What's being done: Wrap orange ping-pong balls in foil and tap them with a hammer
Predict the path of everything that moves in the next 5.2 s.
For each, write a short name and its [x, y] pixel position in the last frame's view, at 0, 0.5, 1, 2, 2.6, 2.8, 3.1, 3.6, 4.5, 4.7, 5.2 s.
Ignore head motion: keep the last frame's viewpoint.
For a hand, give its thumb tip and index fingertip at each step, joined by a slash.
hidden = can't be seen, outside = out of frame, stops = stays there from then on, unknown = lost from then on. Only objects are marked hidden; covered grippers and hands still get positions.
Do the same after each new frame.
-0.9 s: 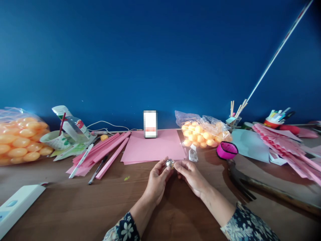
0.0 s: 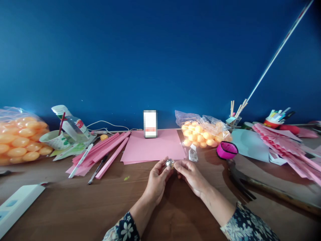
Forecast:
left hand: [169, 166]/[167, 156] [170, 166]/[167, 156] [170, 167]/[167, 156] [172, 167]/[169, 158] [171, 166]/[169, 157] [170, 166]/[169, 157] [170, 165]/[170, 160] [167, 163]/[172, 160] [169, 165]/[173, 164] stops
right hand: [176, 164]/[175, 168] [176, 164]/[175, 168] [175, 164]/[174, 167] [176, 164]/[174, 164] [177, 162]/[176, 164] [177, 162]/[176, 162] [175, 165]/[176, 165] [172, 169]/[173, 162] [173, 172]/[171, 161] stops

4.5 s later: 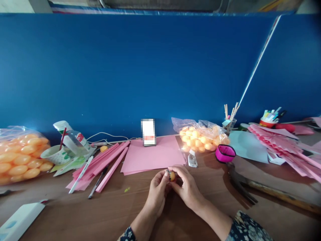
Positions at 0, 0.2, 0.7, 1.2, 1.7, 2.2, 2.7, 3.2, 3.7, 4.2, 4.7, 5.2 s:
claw hammer with wooden handle: [268, 191] [268, 191] [268, 191] [268, 191] [268, 191] [268, 191] [268, 191] [268, 191] [268, 191] [283, 200] [255, 203] [215, 210]
right hand: [172, 180]/[169, 169] [173, 180]/[169, 169] [172, 180]/[168, 167] [173, 180]/[168, 170] [172, 181]/[168, 171] [171, 183]/[168, 174] [171, 181]/[167, 172] [179, 173]/[175, 169] [241, 185]/[236, 174] [270, 194]/[257, 180] [254, 206]/[244, 190] [217, 218]/[208, 212]

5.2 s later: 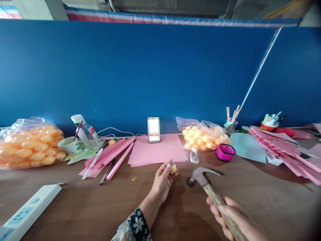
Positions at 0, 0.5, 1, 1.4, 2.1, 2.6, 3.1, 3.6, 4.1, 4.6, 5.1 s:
orange ping-pong ball with silver covering: [173, 168] [172, 168] [177, 168] [177, 169] [180, 171] [180, 170] [180, 170] [181, 171] [184, 174] stops
claw hammer with wooden handle: [215, 197] [206, 196] [210, 197] [212, 198] [213, 198] [212, 197] [217, 194] [217, 197] [218, 193] [216, 194] [214, 194]
left hand: [170, 165]/[172, 161] [168, 164]/[170, 159] [173, 166]/[175, 162] [173, 167]/[175, 160] [180, 173]/[179, 162] [181, 173]/[180, 161] [178, 173]/[176, 158] [177, 175]/[179, 161] [180, 178]/[183, 165] [181, 179]/[184, 165] [182, 180]/[186, 166]
right hand: [215, 203]/[208, 200] [208, 200]/[198, 197] [210, 202]/[203, 195] [211, 203]/[204, 196] [211, 203]/[205, 196] [211, 200]/[204, 193] [217, 199]/[209, 192] [221, 205]/[207, 195] [217, 198]/[207, 189] [216, 199]/[205, 191] [214, 199]/[205, 190]

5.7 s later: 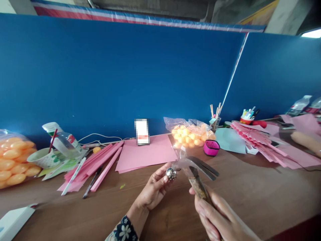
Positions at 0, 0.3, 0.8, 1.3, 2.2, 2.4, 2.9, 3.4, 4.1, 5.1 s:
claw hammer with wooden handle: [200, 191] [196, 193] [197, 190] [194, 188] [196, 185] [193, 187] [192, 189] [194, 188] [193, 187] [191, 187]
left hand: [169, 178]/[170, 163] [167, 175]/[168, 163] [166, 173]/[169, 169] [166, 173]/[168, 168] [164, 171]/[166, 161] [165, 172]/[166, 163] [167, 174]/[166, 162] [164, 171]/[166, 165] [167, 173]/[166, 162] [163, 170]/[167, 163]
right hand: [200, 197]/[192, 189] [197, 200]/[190, 193] [194, 196]/[188, 188] [194, 192]/[187, 186] [194, 188]/[188, 184] [192, 192]/[186, 186] [191, 194]/[186, 187] [192, 192]/[187, 186] [192, 192]/[187, 185] [191, 191]/[185, 186]

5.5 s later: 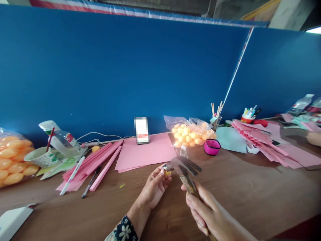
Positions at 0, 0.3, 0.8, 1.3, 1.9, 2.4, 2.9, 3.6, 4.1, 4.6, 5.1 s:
claw hammer with wooden handle: [191, 188] [192, 186] [195, 185] [195, 186] [197, 186] [196, 187] [198, 185] [195, 187] [193, 187] [198, 186] [197, 188]
left hand: [164, 170]/[166, 165] [164, 169]/[167, 165] [163, 169]/[167, 165] [165, 170]/[167, 162] [166, 172]/[166, 160] [167, 172]/[168, 161] [168, 174]/[167, 160] [170, 175]/[170, 163] [165, 170]/[169, 165] stops

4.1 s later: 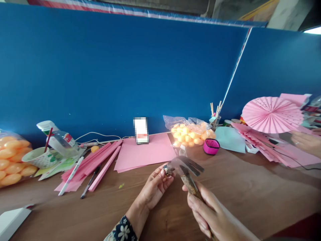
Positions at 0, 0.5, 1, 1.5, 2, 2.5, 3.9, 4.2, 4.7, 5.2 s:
claw hammer with wooden handle: [192, 187] [196, 187] [196, 188] [219, 192] [233, 184] [233, 180] [242, 181] stops
right hand: [191, 194]/[186, 186] [195, 193]/[188, 184] [193, 194]/[187, 186] [211, 187]/[206, 183] [227, 181]/[223, 177] [228, 177]/[225, 174] unknown

